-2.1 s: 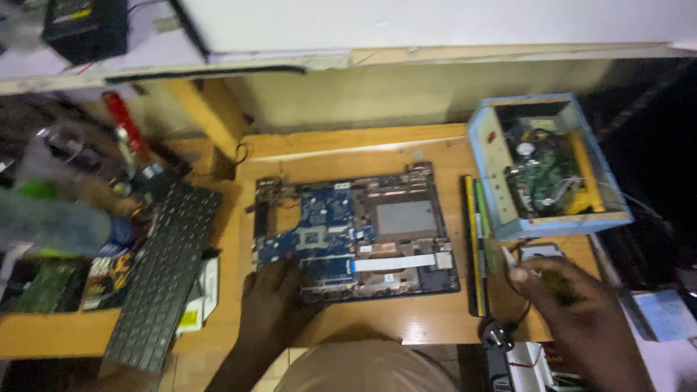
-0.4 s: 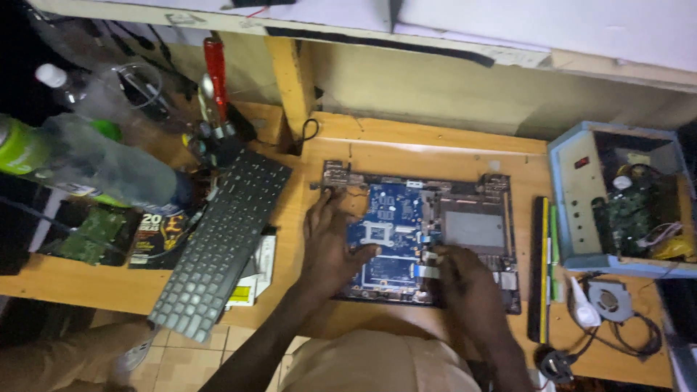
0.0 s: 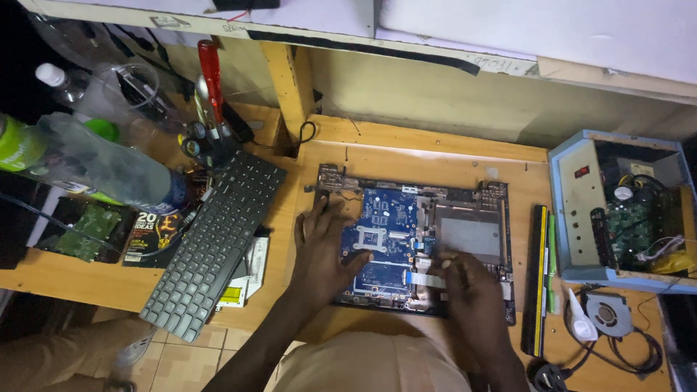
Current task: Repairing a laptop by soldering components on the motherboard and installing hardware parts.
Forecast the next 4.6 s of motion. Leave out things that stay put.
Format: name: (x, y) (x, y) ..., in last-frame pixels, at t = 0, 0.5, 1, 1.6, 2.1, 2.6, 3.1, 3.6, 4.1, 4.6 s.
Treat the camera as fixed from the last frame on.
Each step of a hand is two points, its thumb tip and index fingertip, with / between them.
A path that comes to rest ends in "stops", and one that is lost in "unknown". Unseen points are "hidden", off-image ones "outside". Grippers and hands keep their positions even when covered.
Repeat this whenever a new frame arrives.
small yellow screwdriver: (460, 272) (494, 259) (490, 261) (520, 225) (536, 202) (516, 207) (512, 204) (506, 206) stops
left hand: (372, 253)/(353, 222) (424, 276)/(419, 234) (421, 245)/(421, 239) (423, 242)/(424, 236) (424, 243)/(426, 225) (426, 243)/(426, 225) (426, 243)/(426, 225) (423, 244)/(423, 227) (420, 243)/(421, 227) (415, 227)/(416, 209)
right hand: (451, 265)/(437, 255) (482, 251)/(475, 246) (474, 248)/(469, 246) (525, 220)/(501, 232) (554, 198)/(535, 200) (514, 200)/(507, 193) (500, 201)/(503, 193) (497, 201)/(498, 196) (497, 204)/(501, 197) (494, 210)/(500, 193)

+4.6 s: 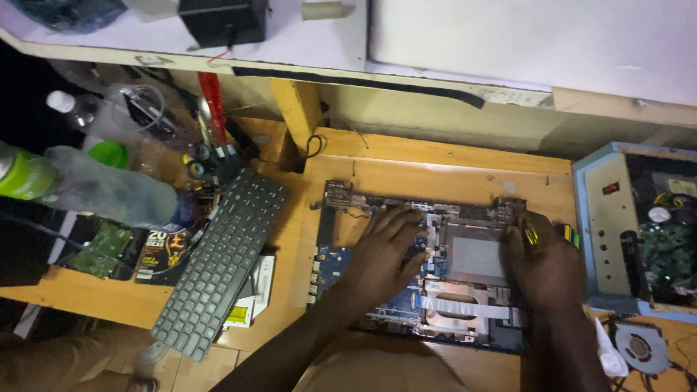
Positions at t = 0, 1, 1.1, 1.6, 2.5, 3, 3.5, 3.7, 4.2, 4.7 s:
open laptop base with blue motherboard: (420, 267) (420, 267) (420, 267) (420, 267) (420, 267) (428, 266) (433, 225) (423, 231) (417, 237) (411, 231)
small yellow screwdriver: (529, 233) (511, 333) (510, 333) (410, 266) (464, 334) (475, 327) (487, 319) (492, 316) (500, 319) (514, 325)
left hand: (426, 255)/(428, 234) (366, 195)/(356, 175) (354, 205)/(345, 182) (343, 212)/(342, 190) (359, 206)/(345, 166) (422, 209)/(395, 206) (396, 174)/(387, 188) (380, 182)/(384, 189) (371, 208)/(384, 213) (359, 224)/(372, 226)
right hand: (513, 233)/(520, 214) (488, 328)/(486, 325) (488, 326)/(486, 323) (394, 262)/(384, 260) (440, 327)/(433, 318) (472, 349)/(457, 339) (485, 306)/(481, 289) (471, 304)/(472, 294) (473, 306)/(472, 299) (489, 310)/(490, 301)

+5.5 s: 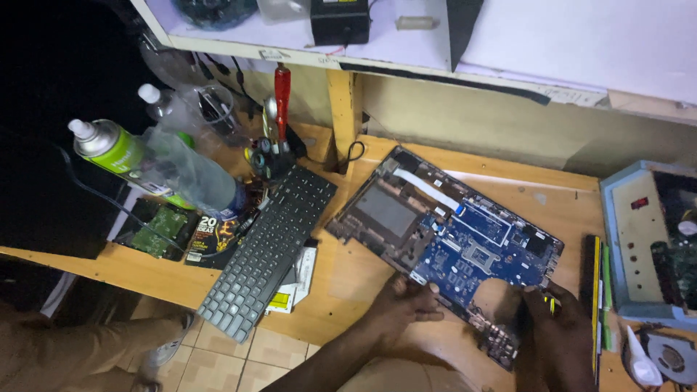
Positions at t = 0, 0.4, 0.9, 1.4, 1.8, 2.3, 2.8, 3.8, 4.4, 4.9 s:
open laptop base with blue motherboard: (449, 242) (453, 235) (452, 228) (453, 226) (451, 229) (446, 233) (439, 227) stops
small yellow screwdriver: (551, 303) (568, 275) (569, 257) (570, 257) (559, 255) (554, 253) (547, 254) (564, 270) stops
black laptop keyboard: (268, 253) (268, 253) (268, 253) (268, 253) (268, 253) (268, 253) (268, 253) (268, 253) (261, 236) (388, 253)
left hand: (437, 286)/(432, 273) (437, 284)/(436, 280) (383, 273)/(370, 249) (383, 252)/(382, 249) (391, 305)/(391, 306) (373, 284)/(376, 278) (496, 289)/(498, 284) (357, 284)/(352, 273) (254, 305)/(208, 252) (316, 305)/(318, 236)
right hand: (531, 289)/(530, 285) (543, 264)/(547, 257) (546, 250)/(546, 242) (547, 249)/(544, 241) (545, 249)/(537, 241) (540, 243)/(536, 230) (561, 262)/(562, 246) (528, 272)/(521, 262) (332, 276)/(336, 261) (472, 262)/(470, 263)

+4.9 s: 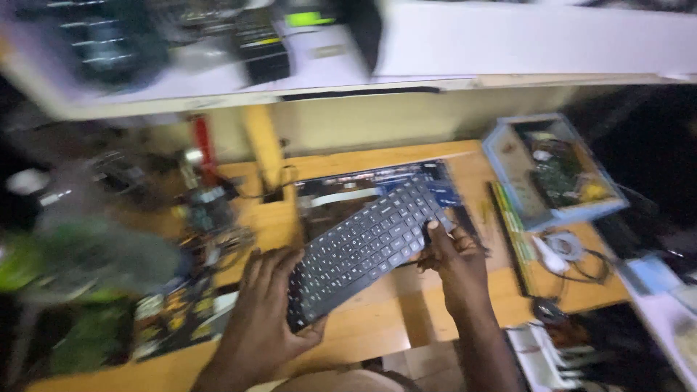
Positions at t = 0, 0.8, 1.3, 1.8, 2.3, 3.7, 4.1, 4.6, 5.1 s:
black laptop keyboard: (368, 246) (562, 162) (624, 169) (570, 156) (602, 154) hidden hidden hidden hidden
Lexar SSD stacked on optical drive: (276, 306) (276, 306) (276, 306) (276, 306) (276, 306) (276, 306) (276, 306) (247, 323) (254, 318)
left hand: (323, 320)/(304, 255) (379, 278)/(370, 232) (352, 276)/(341, 246) (335, 274)/(328, 254) (343, 285)/(328, 253) (355, 277)/(348, 248) (272, 318)/(249, 291) (283, 354)/(207, 321) (283, 343)/(219, 314)
right hand: (433, 227)/(430, 229) (593, 220)/(596, 208) (620, 223)/(649, 221) (576, 213)/(583, 203) (625, 202)/(632, 193) unknown

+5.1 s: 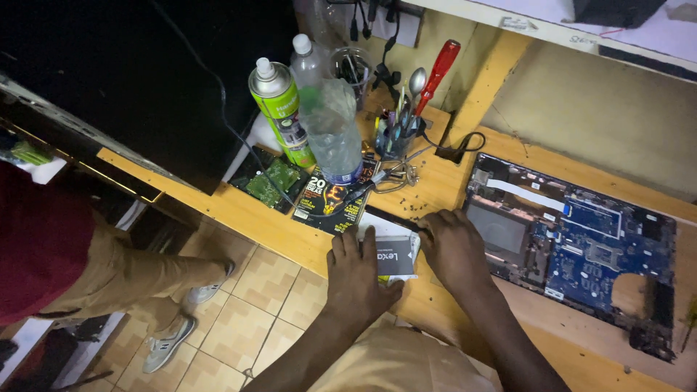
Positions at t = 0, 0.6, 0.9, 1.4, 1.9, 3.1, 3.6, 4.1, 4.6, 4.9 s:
Lexar SSD stacked on optical drive: (390, 249) (391, 251) (394, 252) (383, 247) (367, 248) outside outside outside outside outside
left hand: (401, 285)/(369, 227) (406, 290)/(375, 232) (402, 293)/(380, 231) (385, 290)/(371, 232) (369, 290)/(363, 229) (514, 305)/(519, 249) (666, 329)/(653, 286) outside/(679, 347) outside/(687, 343) (687, 362)/(675, 347)
right hand: (424, 236)/(424, 227) (430, 247)/(429, 234) (429, 248)/(432, 236) (420, 246)/(424, 233) (401, 246)/(415, 240) outside outside outside outside outside

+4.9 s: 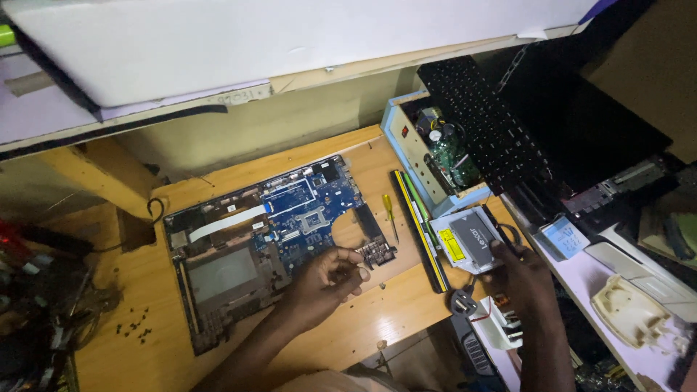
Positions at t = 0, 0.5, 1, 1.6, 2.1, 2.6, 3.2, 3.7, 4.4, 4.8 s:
left hand: (365, 275)/(363, 263) (338, 280)/(337, 272) (259, 311)/(261, 298) (138, 381)/(139, 368) (112, 367)/(74, 360) (127, 331)/(115, 326) (115, 344)/(102, 340) (232, 341)/(209, 320) (212, 360)/(173, 342) outside
right hand: (496, 242)/(494, 247) (495, 232)/(506, 236) (491, 238)/(522, 252) (269, 311)/(263, 290) (151, 375)/(134, 344) (144, 320)/(143, 308) (260, 280)/(262, 266) (358, 263)/(355, 247) (326, 279)/(321, 253) (191, 372)/(178, 345)

